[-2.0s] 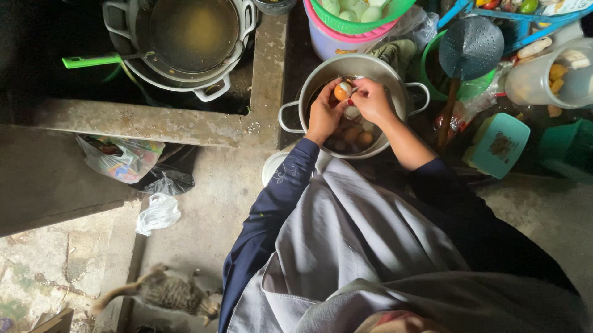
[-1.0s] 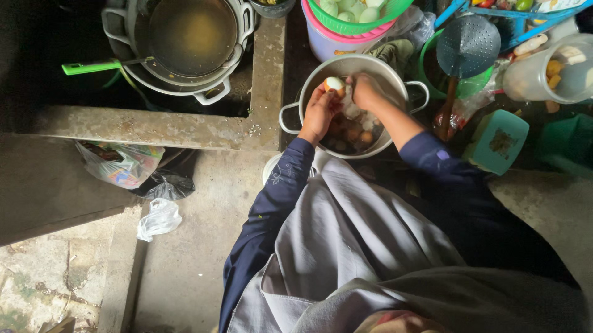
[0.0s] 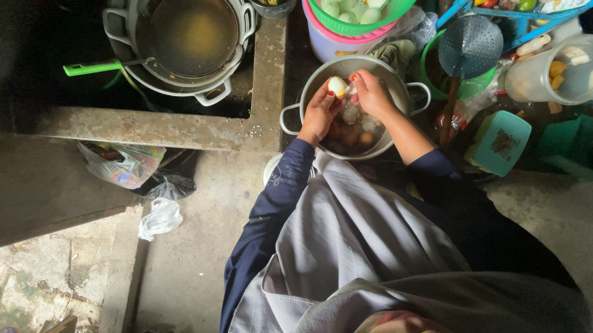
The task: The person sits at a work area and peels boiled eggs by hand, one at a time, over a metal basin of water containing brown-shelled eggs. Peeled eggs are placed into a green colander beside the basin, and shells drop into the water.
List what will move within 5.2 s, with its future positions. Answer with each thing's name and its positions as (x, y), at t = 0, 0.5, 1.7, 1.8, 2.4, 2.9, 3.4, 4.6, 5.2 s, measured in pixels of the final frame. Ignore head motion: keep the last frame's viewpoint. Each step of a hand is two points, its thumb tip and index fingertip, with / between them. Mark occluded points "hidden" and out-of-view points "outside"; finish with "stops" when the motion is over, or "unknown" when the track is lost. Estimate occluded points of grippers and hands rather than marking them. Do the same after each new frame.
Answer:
right hand: (353, 76)/(349, 79) (345, 85)/(341, 83) (344, 83)/(343, 79) (342, 86)/(341, 79) (351, 78)/(348, 76) (356, 75)/(352, 68) (341, 88)/(341, 83) (359, 81)/(354, 78) (351, 88)/(347, 86)

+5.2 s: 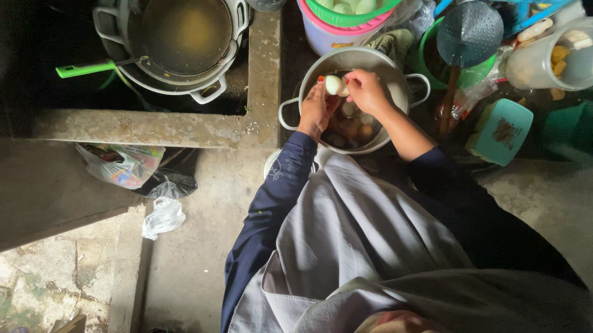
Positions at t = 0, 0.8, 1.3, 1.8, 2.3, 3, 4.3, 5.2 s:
boiled egg: (334, 85) (334, 61) (341, 41) hidden hidden hidden hidden hidden
boiled egg: hidden hidden hidden hidden hidden (254, 82) (262, 84) (329, 84)
left hand: (321, 75)/(331, 76) (322, 56)/(328, 57) (326, 31)/(342, 33) unknown
right hand: (347, 81)/(343, 79) (364, 88)/(358, 70) (368, 63)/(364, 56) (337, 103)/(335, 95) (326, 82)/(327, 76) (253, 88)/(242, 75) (262, 94)/(249, 77) (338, 82)/(329, 75)

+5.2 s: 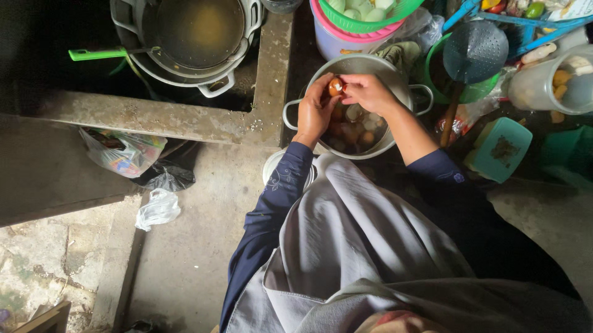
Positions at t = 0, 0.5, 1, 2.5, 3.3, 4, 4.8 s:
right hand: (345, 86)/(336, 79) (347, 86)/(341, 77) (344, 86)/(342, 81) (356, 85)/(354, 86) (354, 84)/(349, 79) (345, 87)/(344, 85) (342, 80)/(340, 80)

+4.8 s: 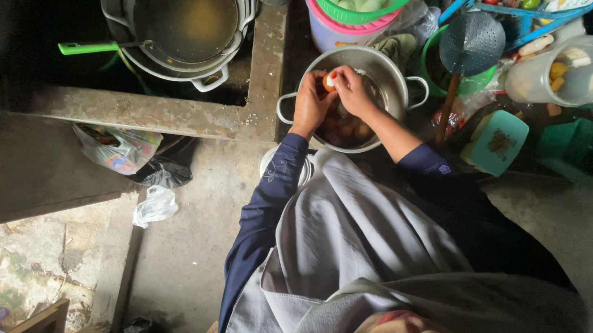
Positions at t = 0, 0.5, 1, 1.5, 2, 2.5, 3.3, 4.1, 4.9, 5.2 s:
left hand: (337, 93)/(324, 75) (338, 96)/(326, 75) (337, 93)/(326, 73) (335, 90)/(325, 71) (335, 89)/(327, 69) (337, 91)/(332, 71) (339, 89)/(336, 68) (326, 81)/(330, 64) (331, 83)/(331, 63) (334, 85)/(335, 65)
right hand: (336, 72)/(335, 72) (345, 78)/(341, 76) (335, 73)/(334, 76) (338, 76)/(333, 74) (349, 79)/(346, 71) (342, 72)/(343, 72) (343, 73)/(341, 72) (342, 67)/(341, 68) (344, 68)/(342, 65) (343, 63)/(341, 67)

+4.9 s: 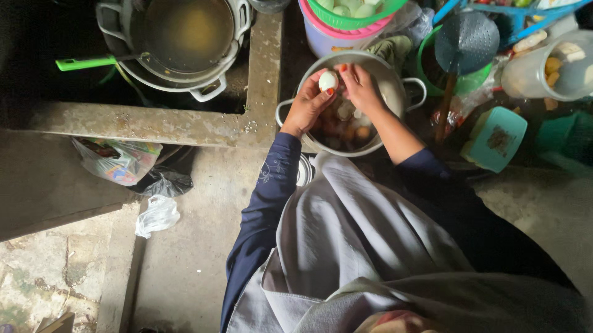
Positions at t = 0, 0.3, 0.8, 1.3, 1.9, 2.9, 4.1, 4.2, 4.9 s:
left hand: (329, 89)/(328, 68) (332, 90)/(332, 70) (328, 85)/(329, 68) (332, 86)/(333, 70) (330, 86)/(332, 72) (328, 81)/(330, 68) (323, 81)/(327, 69) (325, 80)/(328, 68) (319, 78)/(321, 64)
right hand: (342, 73)/(339, 70) (340, 68)/(338, 72) (338, 89)/(335, 88) (342, 71)/(341, 78) (354, 73)/(351, 70) (347, 71)/(347, 71) (346, 69)/(344, 72) (344, 66)/(341, 73) (345, 75)/(342, 75)

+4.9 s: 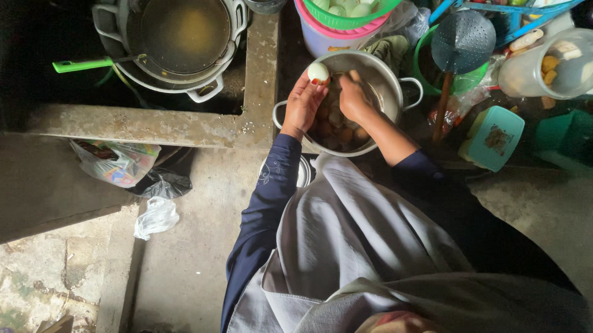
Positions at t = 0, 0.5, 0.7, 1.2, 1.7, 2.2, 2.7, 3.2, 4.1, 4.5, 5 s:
left hand: (315, 78)/(317, 65) (326, 84)/(324, 65) (324, 82)/(320, 64) (324, 82)/(319, 63) (322, 79)/(319, 63) (318, 79)/(316, 62) (328, 86)/(319, 63) stops
right hand: (342, 75)/(338, 75) (334, 68)/(332, 63) (341, 68)/(337, 65) (332, 69)/(330, 66) (334, 70)/(332, 68) (341, 99)/(344, 100) (324, 69)/(324, 69) (329, 78)/(325, 67) (335, 65)/(331, 76) (332, 67)/(329, 68) (333, 73)/(332, 69)

